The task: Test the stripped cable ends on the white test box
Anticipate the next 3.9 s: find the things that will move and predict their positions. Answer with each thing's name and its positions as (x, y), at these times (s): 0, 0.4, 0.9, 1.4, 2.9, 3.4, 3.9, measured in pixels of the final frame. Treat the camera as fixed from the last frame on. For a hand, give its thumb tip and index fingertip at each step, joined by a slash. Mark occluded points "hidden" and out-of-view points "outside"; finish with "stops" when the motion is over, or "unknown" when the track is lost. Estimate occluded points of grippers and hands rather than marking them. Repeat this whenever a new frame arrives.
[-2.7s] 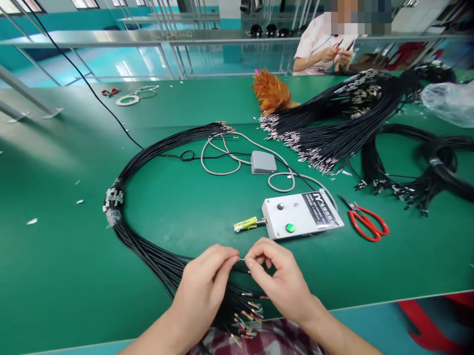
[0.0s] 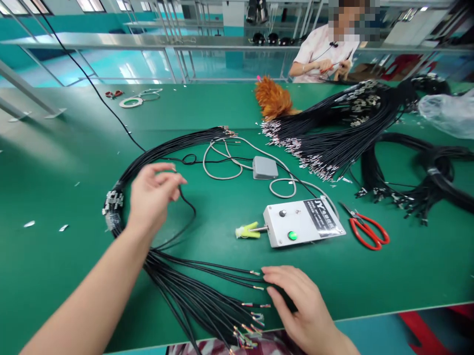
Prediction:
left hand: (183, 174)/(173, 169) (230, 241)/(233, 235) (237, 266)/(244, 273) (240, 268)/(243, 276) (235, 258)/(237, 265) (236, 254)/(240, 261) (230, 231)/(230, 238)
right hand: (276, 289)/(265, 282) (267, 329)/(259, 332) (255, 266)/(249, 261) (249, 262)/(245, 258) (244, 263)/(241, 270) (245, 253)/(246, 258) (254, 228)/(255, 233)

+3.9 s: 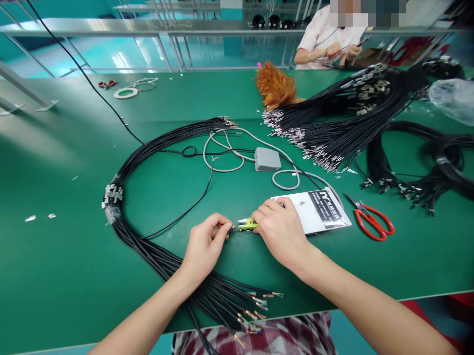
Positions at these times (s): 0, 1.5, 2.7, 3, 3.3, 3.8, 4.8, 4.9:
black cable with stripped end: hidden (206, 219) (207, 197) stops
black cable with stripped end: hidden hidden (246, 270) (246, 271) (245, 266) (250, 264) (218, 238) (219, 236)
left hand: (233, 224)/(232, 230) (205, 190)/(202, 195) (257, 265)/(260, 277) (257, 266)/(256, 277) (264, 266)/(261, 259) (254, 260)/(257, 270) (231, 229)/(230, 236) (233, 227)/(230, 234)
right hand: (257, 221)/(258, 225) (299, 269)/(289, 272) (277, 268)/(274, 261) (267, 262)/(268, 262) (260, 256)/(261, 265) (264, 259)/(261, 268) (260, 225)/(254, 220) (259, 224)/(254, 219)

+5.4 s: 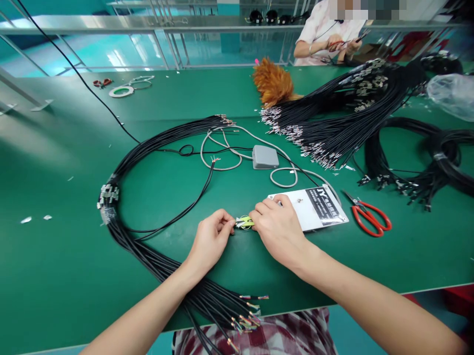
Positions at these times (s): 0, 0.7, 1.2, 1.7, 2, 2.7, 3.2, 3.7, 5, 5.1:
black cable with stripped end: (222, 229) (221, 229) (184, 193) (202, 186) stops
black cable with stripped end: hidden hidden hidden hidden (228, 290) (230, 256) (228, 256) (229, 257) (229, 256) (234, 255)
left hand: (235, 221)/(234, 228) (232, 221)/(230, 229) (156, 146)/(160, 149) (225, 301)/(239, 311) (236, 298)/(237, 298) (242, 252)/(243, 261) (243, 251)/(239, 261) (244, 254)/(240, 261) (238, 252)/(241, 255) (237, 254)/(244, 256)
right hand: (255, 218)/(256, 223) (299, 240)/(296, 245) (285, 278)/(273, 276) (272, 282)/(260, 280) (267, 279)/(255, 279) (257, 253)/(251, 246) (256, 263)/(245, 249) (245, 251)/(246, 249) (249, 253)/(247, 260) (251, 253)/(248, 259)

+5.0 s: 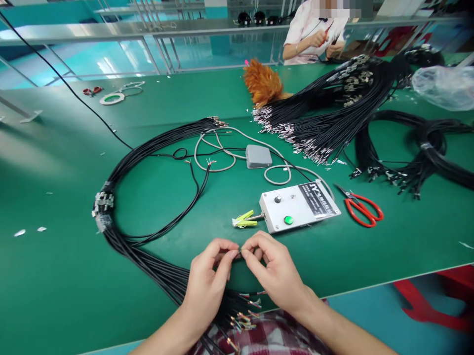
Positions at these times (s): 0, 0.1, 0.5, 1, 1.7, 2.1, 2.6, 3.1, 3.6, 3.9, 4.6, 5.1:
black cable with stripped end: (226, 255) (231, 254) (227, 251) (216, 238) (218, 229) (218, 228) (205, 224) (176, 192) (194, 199) stops
black cable with stripped end: hidden hidden hidden hidden hidden hidden hidden hidden (233, 278) (226, 258) stops
left hand: (235, 250)/(238, 253) (234, 253)/(241, 255) (237, 245)/(240, 250) (226, 231)/(229, 236) (230, 220)/(231, 224) (230, 220)/(231, 224) (214, 213)/(213, 216) (175, 168)/(173, 172) (240, 274)/(243, 283) (238, 251)/(238, 258) (243, 253)/(242, 249) (235, 251)/(239, 260)
right hand: (246, 251)/(244, 258) (247, 251)/(245, 257) (248, 250)/(246, 243) (249, 224)/(248, 219) (247, 220)/(250, 222) (294, 231)/(290, 230) (292, 241)/(290, 243) (284, 265)/(276, 264) (272, 262)/(264, 257) (245, 255)/(244, 244) (234, 253)/(241, 259) (250, 250)/(245, 256)

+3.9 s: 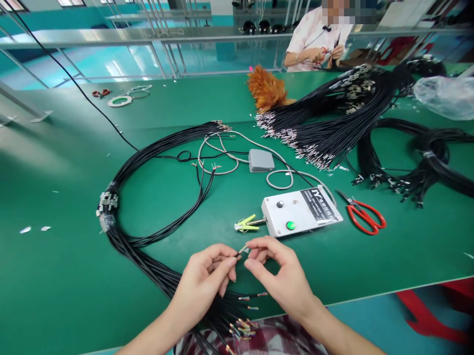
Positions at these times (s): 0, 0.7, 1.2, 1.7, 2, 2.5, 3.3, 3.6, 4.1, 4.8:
black cable with stripped end: (228, 261) (228, 261) (227, 259) (225, 258) (215, 240) (219, 233) (220, 232) (207, 230) (213, 236) (218, 234)
left hand: (240, 255)/(240, 262) (245, 257)/(244, 253) (237, 255)/(241, 264) (236, 249)/(239, 261) (230, 232)/(228, 240) (233, 224)/(231, 231) (233, 225)/(232, 231) (220, 221)/(216, 227) (231, 226)/(224, 233) (236, 225)/(229, 231)
right hand: (247, 259)/(246, 248) (236, 257)/(243, 263) (252, 254)/(247, 260) (242, 249)/(250, 258) (252, 225)/(250, 224) (253, 222)/(253, 227) (293, 243)/(292, 248) (290, 243)/(290, 247) (266, 239)/(261, 231) (257, 219)/(255, 226)

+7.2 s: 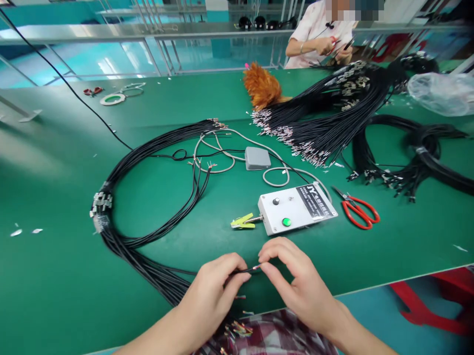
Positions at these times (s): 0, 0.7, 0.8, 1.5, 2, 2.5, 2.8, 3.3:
black cable with stripped end: (238, 272) (230, 257) stops
left hand: (246, 272)/(248, 281) (239, 254)/(241, 269) (239, 253)/(239, 268) (236, 256)/(238, 270) (236, 256)/(237, 270) (235, 254)/(235, 266) (235, 257)/(237, 266) (240, 250)/(238, 256)
right hand: (266, 262)/(262, 265) (258, 262)/(247, 246) (255, 266)/(245, 248) (244, 249)/(243, 251) (248, 255)/(241, 256) (246, 258)/(246, 254) (237, 251)/(238, 253) (241, 258)/(244, 265)

